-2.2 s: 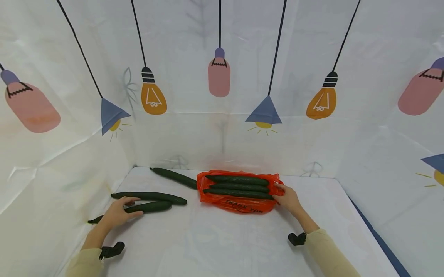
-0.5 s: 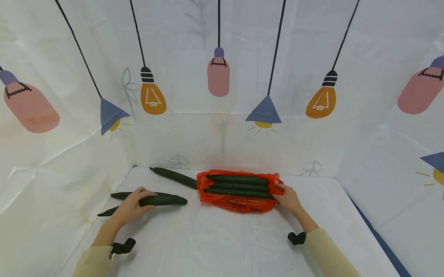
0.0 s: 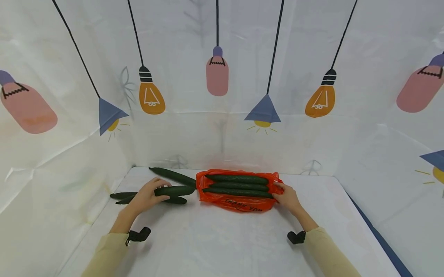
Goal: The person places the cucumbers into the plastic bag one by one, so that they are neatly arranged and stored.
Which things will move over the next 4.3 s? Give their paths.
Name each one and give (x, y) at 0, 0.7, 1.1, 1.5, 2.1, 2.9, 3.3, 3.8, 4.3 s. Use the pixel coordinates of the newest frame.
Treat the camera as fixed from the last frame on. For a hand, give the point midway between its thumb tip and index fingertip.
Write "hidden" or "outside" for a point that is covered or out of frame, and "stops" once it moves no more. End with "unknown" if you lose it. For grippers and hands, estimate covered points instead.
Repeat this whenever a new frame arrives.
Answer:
dark green cucumber: (155, 192) (183, 183) (200, 178) (219, 174) (239, 178) stops
left hand: (169, 195) (196, 187) (212, 183) (232, 178) (255, 182) (258, 184) (254, 183) stops

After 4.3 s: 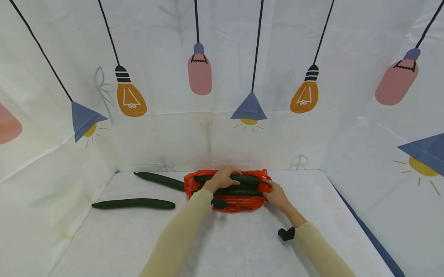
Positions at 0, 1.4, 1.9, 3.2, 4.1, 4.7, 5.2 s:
dark green cucumber: (135, 202) (135, 202) (135, 202) (135, 202) (134, 203) (136, 204) (139, 192)
left hand: (242, 181) (213, 175) (189, 180) (145, 198) (144, 205) (147, 206) (148, 193)

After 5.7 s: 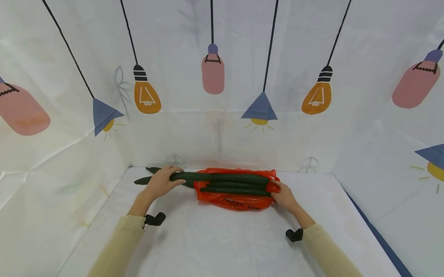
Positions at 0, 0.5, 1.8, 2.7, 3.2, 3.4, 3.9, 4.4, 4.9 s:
dark green cucumber: (176, 177) (201, 175) (240, 177) (239, 183) (237, 184) stops
left hand: (184, 179) (209, 176) (253, 179) (250, 185) (248, 186) stops

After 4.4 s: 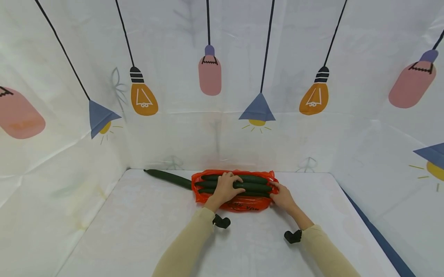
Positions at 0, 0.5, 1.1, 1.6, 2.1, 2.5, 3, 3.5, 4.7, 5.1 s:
dark green cucumber: (171, 178) (171, 178) (171, 178) (171, 178) (171, 178) (171, 178) (171, 179) (171, 179) (156, 181) (159, 175)
left hand: (245, 189) (245, 188) (242, 186) (223, 179) (201, 173) (186, 174) (183, 180) (182, 181) (171, 180) (174, 174)

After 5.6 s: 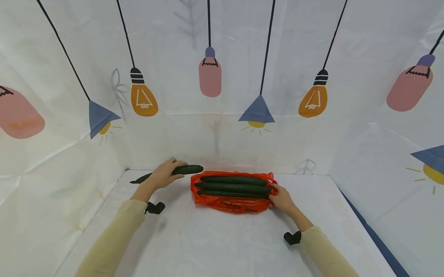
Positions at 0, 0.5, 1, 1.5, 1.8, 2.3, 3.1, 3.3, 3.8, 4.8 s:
dark green cucumber: (169, 172) (183, 171) (195, 171) (212, 172) (220, 173) (230, 175) (236, 180) stops
left hand: (185, 172) (199, 172) (214, 173) (231, 176) (239, 177) (249, 179) (256, 183) stops

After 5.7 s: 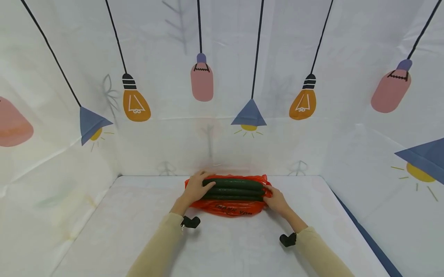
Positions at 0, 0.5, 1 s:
left hand: (216, 180) (195, 181) (164, 185)
right hand: (266, 194) (266, 192) (271, 185)

